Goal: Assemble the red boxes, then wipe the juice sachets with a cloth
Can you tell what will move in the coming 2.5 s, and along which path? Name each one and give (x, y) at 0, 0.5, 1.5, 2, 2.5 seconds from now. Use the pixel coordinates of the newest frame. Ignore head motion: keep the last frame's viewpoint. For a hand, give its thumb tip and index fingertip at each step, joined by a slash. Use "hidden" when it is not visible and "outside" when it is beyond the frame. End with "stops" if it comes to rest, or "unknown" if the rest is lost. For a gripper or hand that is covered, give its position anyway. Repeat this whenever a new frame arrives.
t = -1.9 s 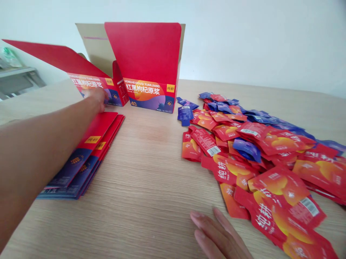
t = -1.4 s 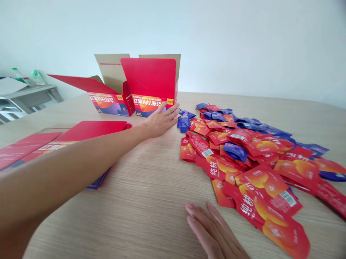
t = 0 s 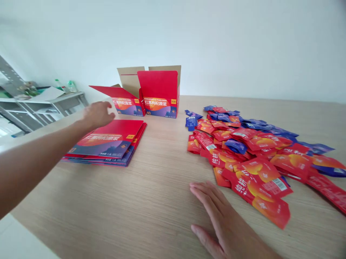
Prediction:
red cardboard juice box: (105, 138) (115, 151) (174, 231) outside hidden
right hand: (201, 219)/(191, 189) (147, 179)/(151, 161) outside/(230, 204) outside unknown

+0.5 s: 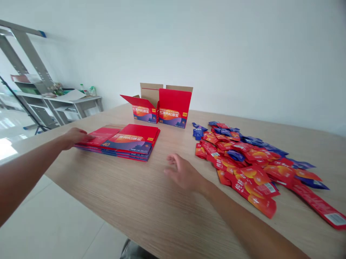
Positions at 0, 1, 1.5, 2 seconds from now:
red cardboard juice box: (145, 143) (201, 189) (220, 214) outside
right hand: (165, 171)/(167, 159) (223, 239)/(232, 190) outside/(253, 256) unknown

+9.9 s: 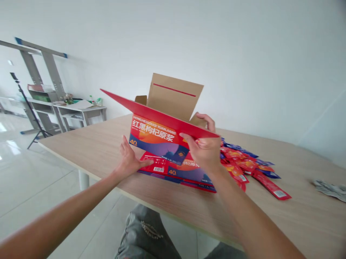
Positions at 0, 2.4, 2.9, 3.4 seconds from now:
red cardboard juice box: (162, 129) (146, 120) stops
stack of flat red boxes: (177, 180) (195, 183) stops
left hand: (153, 161)/(122, 135) (153, 132)/(137, 122) (151, 133)/(138, 124) (153, 141)/(146, 135)

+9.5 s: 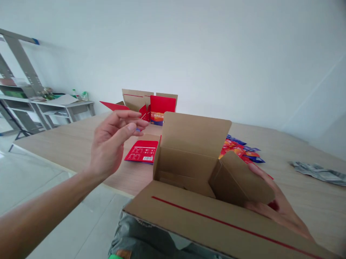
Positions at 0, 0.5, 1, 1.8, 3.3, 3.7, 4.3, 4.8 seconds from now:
red cardboard juice box: (192, 180) (221, 109) (192, 114) (168, 118) (155, 119) stops
red cardboard juice box: (145, 150) (163, 152) (169, 152) (187, 166) (193, 164) stops
stack of flat red boxes: (143, 161) (173, 167) (177, 169) (186, 177) (210, 178) stops
left hand: (140, 124)/(142, 119) (140, 146)/(138, 145) (147, 149)/(146, 142) (159, 169)/(163, 157) (163, 138)/(158, 130) (155, 134)/(151, 129) (148, 132)/(139, 122) (152, 134)/(150, 128)
right hand: (243, 194)/(245, 166) (267, 128)/(268, 133) unknown

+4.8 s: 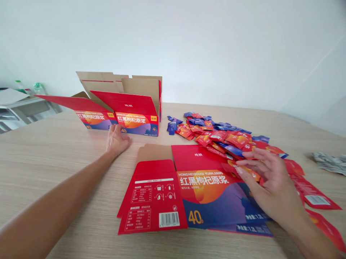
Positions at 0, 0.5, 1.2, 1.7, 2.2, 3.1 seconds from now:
red cardboard juice box: (189, 190) (189, 190) (189, 190) (189, 190) (189, 190) (167, 187)
left hand: (130, 138)/(127, 128) (143, 138)/(143, 131) (130, 136)/(119, 126) (128, 134)/(120, 129) (130, 167)/(129, 160) (100, 201)/(98, 192)
right hand: (237, 166)/(249, 152) (235, 168)/(246, 152) (236, 169)/(247, 153) (236, 165)/(244, 155) (238, 171)/(246, 183) (221, 182)/(217, 174)

